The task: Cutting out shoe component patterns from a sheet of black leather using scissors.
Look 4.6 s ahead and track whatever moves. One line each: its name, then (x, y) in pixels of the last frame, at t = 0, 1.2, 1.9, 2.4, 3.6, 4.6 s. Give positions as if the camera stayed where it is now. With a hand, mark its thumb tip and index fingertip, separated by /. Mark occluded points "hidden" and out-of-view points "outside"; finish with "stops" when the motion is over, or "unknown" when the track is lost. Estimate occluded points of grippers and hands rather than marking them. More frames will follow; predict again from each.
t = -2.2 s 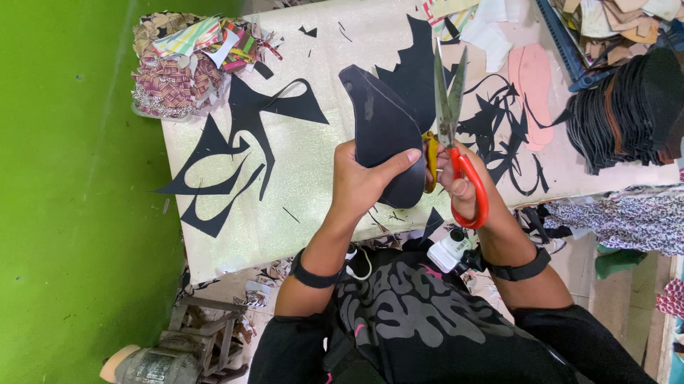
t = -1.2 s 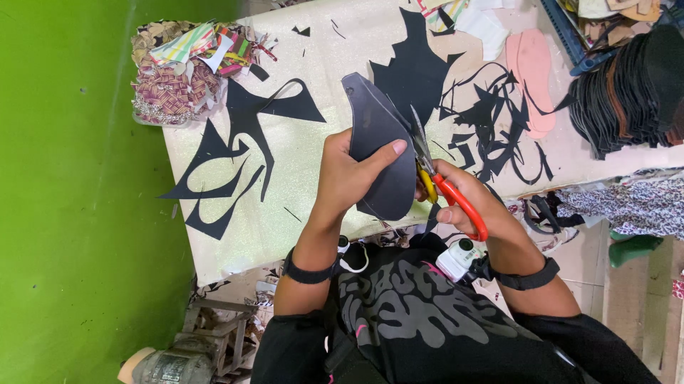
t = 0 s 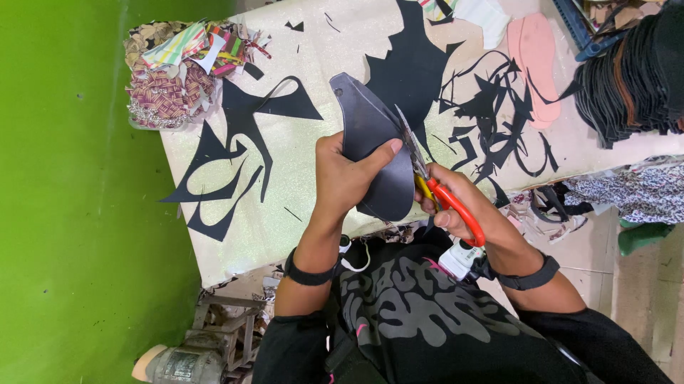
scissors with red and yellow handles: (424, 174) (417, 172) (455, 148) (485, 133) (535, 125) (492, 122)
black leather piece with sole-shaped template: (375, 145) (366, 140) (324, 157) (360, 155) (403, 141) (370, 133)
left hand: (395, 144)/(391, 142) (384, 138)/(379, 135) (338, 148)/(334, 150) (366, 152)/(367, 148) (413, 144)/(400, 123) (383, 132)/(365, 110)
right hand: (445, 221)/(418, 192) (427, 213)/(399, 161) (453, 161)/(465, 148) (484, 155)/(477, 142) (517, 178)/(519, 108) (476, 146)/(492, 128)

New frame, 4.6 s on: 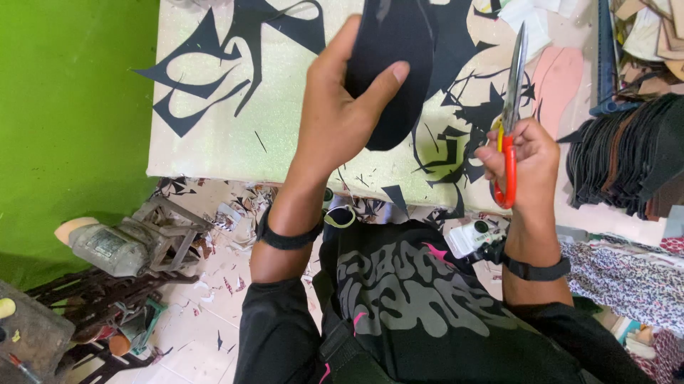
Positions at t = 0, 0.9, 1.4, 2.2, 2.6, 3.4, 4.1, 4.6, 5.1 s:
scissors with red and yellow handles: (508, 128) (434, 163) (417, 141) (410, 135) (410, 140) (412, 145) (411, 139) (408, 141) (405, 140)
black leather piece with sole-shaped template: (391, 62) (361, 70) (369, 64) (377, 70) (375, 84) (375, 105) (375, 103) (368, 107) (363, 113)
left hand: (405, 66)/(396, 34) (359, 80)/(366, 61) (385, 74)/(373, 54) (391, 79)/(379, 59) (393, 85)/(385, 47) (395, 101)/(392, 50) (388, 88)/(393, 66) (386, 88)/(389, 87) (385, 96)/(383, 93)
right hand: (483, 145)/(504, 135) (412, 184)/(423, 154) (400, 169)/(401, 144) (395, 164)/(394, 145) (406, 165)/(393, 147) (401, 171)/(400, 136) (398, 164)/(396, 135) (398, 163)/(394, 140) (396, 163)/(391, 139)

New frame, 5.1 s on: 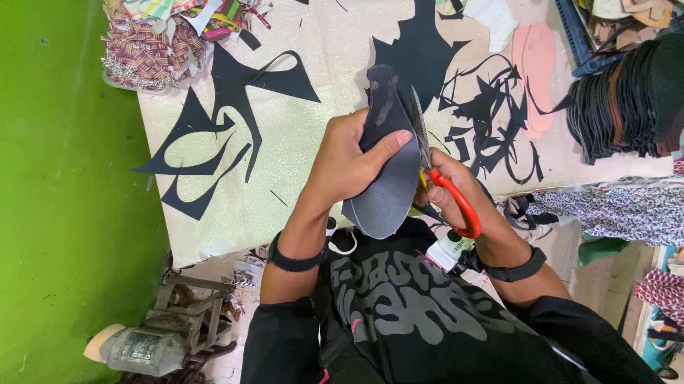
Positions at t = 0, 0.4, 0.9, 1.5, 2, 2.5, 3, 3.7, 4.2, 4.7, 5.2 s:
black leather piece with sole-shaped template: (386, 156) (387, 160) (386, 167) (390, 166) (390, 174) (389, 180) (388, 184) (387, 190) (387, 190) (389, 194) (390, 197)
left hand: (406, 136)/(400, 131) (409, 140)/(406, 138) (412, 149)/(405, 145) (411, 144)/(402, 140) (391, 118)/(383, 131) (394, 120)/(391, 133) (398, 126)/(386, 144) (399, 132)/(391, 153) (387, 116)/(377, 140) (396, 119)/(383, 143) (402, 126)/(385, 147)
right hand: (433, 196)/(407, 164) (434, 194)/(405, 172) (436, 204)/(404, 156) (426, 194)/(406, 169) (426, 196)/(399, 162) (429, 197)/(399, 162) (429, 198)/(397, 166) (428, 200)/(399, 169) (428, 197)/(396, 163) stops

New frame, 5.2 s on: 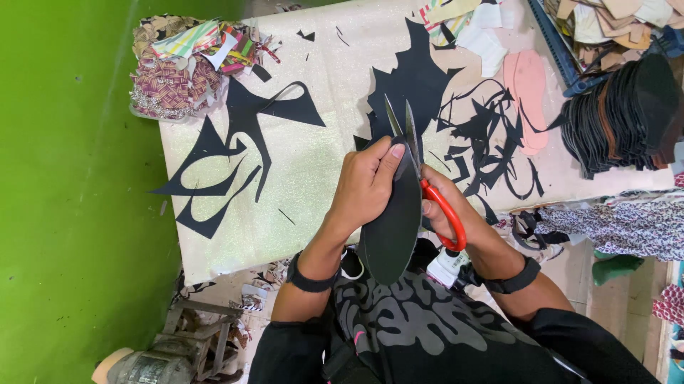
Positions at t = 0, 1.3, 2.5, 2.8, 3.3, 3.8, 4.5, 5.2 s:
scissors with red and yellow handles: (420, 176) (444, 144) (560, 153) (610, 112) outside (611, 79) (465, 183) (440, 181)
black leather piece with sole-shaped template: (392, 211) (418, 205) (527, 142) (542, 133) (630, 102) (541, 137) (413, 143) (387, 134)
left hand: (400, 146)/(386, 165) (430, 140)/(417, 160) (513, 100)/(517, 94) (508, 110)/(512, 105) (560, 153)/(565, 141) (546, 159)/(533, 134) (444, 153)/(429, 142) (415, 144)/(409, 141)
right hand: (427, 207)/(398, 175) (460, 190)/(421, 145) (536, 183)/(534, 150) (564, 146)/(580, 124) (664, 78)/outside (575, 111)/(582, 77) (472, 224)/(445, 177) (454, 215)/(411, 181)

